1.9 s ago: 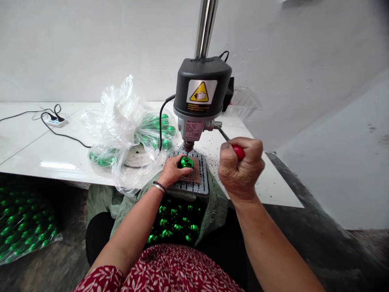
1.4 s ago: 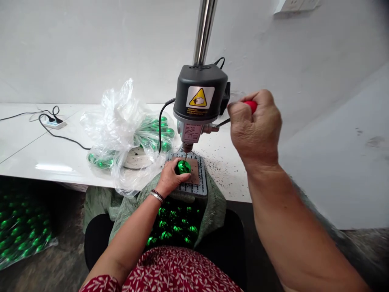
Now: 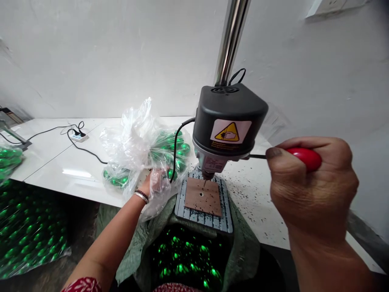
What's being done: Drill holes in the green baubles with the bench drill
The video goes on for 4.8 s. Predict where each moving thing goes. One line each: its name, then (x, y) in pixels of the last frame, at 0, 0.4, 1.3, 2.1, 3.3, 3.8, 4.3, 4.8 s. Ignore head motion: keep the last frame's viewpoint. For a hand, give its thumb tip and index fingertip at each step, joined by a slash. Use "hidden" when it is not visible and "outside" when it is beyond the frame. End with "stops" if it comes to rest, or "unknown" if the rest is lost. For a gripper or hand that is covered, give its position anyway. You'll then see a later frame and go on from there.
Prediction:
shiny green bauble: hidden hidden (177, 197) (194, 194) (199, 187) (200, 189) (202, 190) (203, 190)
drill lever with red knob: (301, 160) (298, 159) (298, 160) (299, 159) (299, 158) (300, 158) (299, 164) (286, 194)
right hand: (270, 150)/(277, 150) (269, 151)/(276, 148) (274, 151)/(280, 150) (278, 147)/(280, 150) (280, 145)/(282, 151) (276, 147)/(283, 150) (273, 154)/(281, 158) (267, 180)/(273, 186)

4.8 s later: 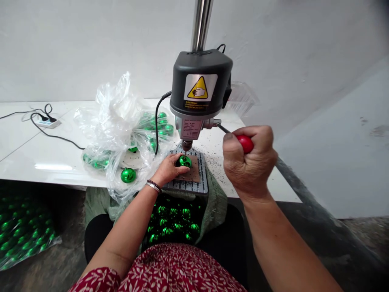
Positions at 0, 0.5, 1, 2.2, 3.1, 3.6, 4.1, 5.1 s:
shiny green bauble: (185, 163) (184, 163) (180, 173) hidden hidden hidden hidden hidden
shiny green bauble: (128, 175) (128, 175) (128, 175) (158, 174) (180, 163) (181, 161) (181, 159) (184, 162)
drill lever with red knob: (243, 144) (232, 159) (256, 108) (252, 112) (245, 97) (241, 81) (239, 80) (244, 82)
left hand: (188, 169)/(185, 156) (188, 169)/(186, 160) (184, 182)/(182, 168) (153, 176)/(157, 158) (183, 162)/(183, 155) (183, 160)/(181, 154) (186, 161)/(182, 152) (188, 167)/(185, 155)
right hand: (230, 135)/(234, 139) (220, 152)/(224, 153) (232, 100)/(243, 103) (235, 106)/(244, 107) (236, 90)/(246, 96) (236, 74)/(249, 84) stops

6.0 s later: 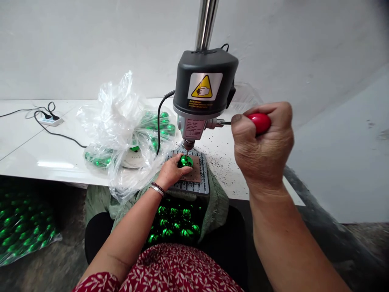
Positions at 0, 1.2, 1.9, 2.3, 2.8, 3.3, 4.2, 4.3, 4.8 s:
shiny green bauble: (186, 163) (186, 163) (167, 182) hidden hidden hidden hidden hidden hidden
drill lever with red knob: (257, 124) (235, 160) (247, 110) (255, 76) stops
green woven sack of baubles: (174, 219) (174, 219) (174, 219) (176, 220) (170, 222) (167, 223) (167, 220) (167, 221) (170, 224)
left hand: (191, 168)/(184, 155) (191, 169)/(186, 157) (163, 201)/(163, 178) (159, 232)/(162, 214) (138, 254)/(138, 260) (136, 260)/(146, 247) (151, 265)/(152, 264) (152, 264)/(156, 260) (153, 244)/(161, 242)
right hand: (238, 117)/(248, 119) (223, 151)/(229, 150) unknown

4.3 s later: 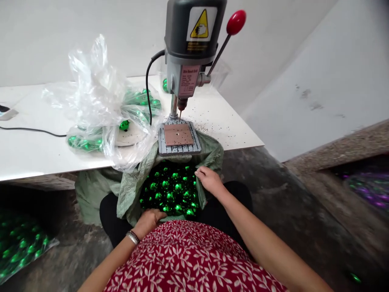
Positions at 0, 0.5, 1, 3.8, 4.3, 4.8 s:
clear plastic bag of green baubles: (108, 108) (108, 108) (108, 108) hidden (110, 114) (116, 119)
green woven sack of baubles: (170, 187) (176, 188) (183, 187) (159, 170) stops
left hand: (164, 223)/(166, 220) (162, 207)/(168, 204) (171, 229)/(176, 213) unknown
right hand: (193, 178)/(197, 179) (205, 189)/(207, 191) (227, 203)/(220, 187) unknown

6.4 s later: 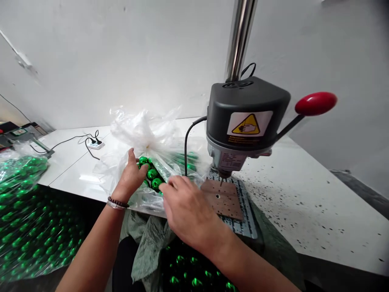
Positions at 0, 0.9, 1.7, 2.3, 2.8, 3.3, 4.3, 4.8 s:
clear plastic bag of green baubles: (151, 162) (147, 163) (145, 167) (142, 169) (145, 172) (148, 166) stops
left hand: (144, 163)/(134, 150) (151, 165)/(152, 156) (140, 156)/(142, 161) (136, 190)/(138, 178) (142, 169)/(139, 152) (143, 155)/(146, 152) (156, 188)/(153, 185) (162, 202)/(159, 185)

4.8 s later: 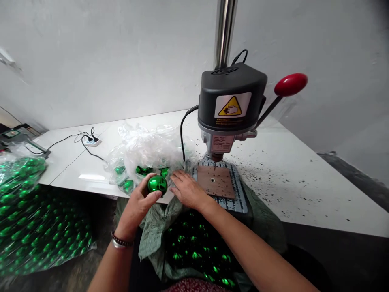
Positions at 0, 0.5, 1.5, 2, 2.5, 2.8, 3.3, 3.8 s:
shiny green bauble: (157, 186) (193, 201) (208, 171) (211, 175) (213, 176) (212, 172) (213, 172) (213, 177)
left hand: (161, 189)/(158, 175) (192, 203)/(191, 189) (215, 175)/(210, 167) (216, 181)/(208, 167) (218, 186)/(212, 167) (219, 177)/(216, 167) (218, 175)/(215, 167) (219, 183)/(210, 168)
right hand: (171, 188)/(169, 178) (194, 215)/(196, 191) (215, 175)/(209, 166) (219, 181)/(213, 170) (218, 176)/(210, 169) (215, 171)/(209, 168) (214, 168)/(209, 166) (219, 176)/(212, 169)

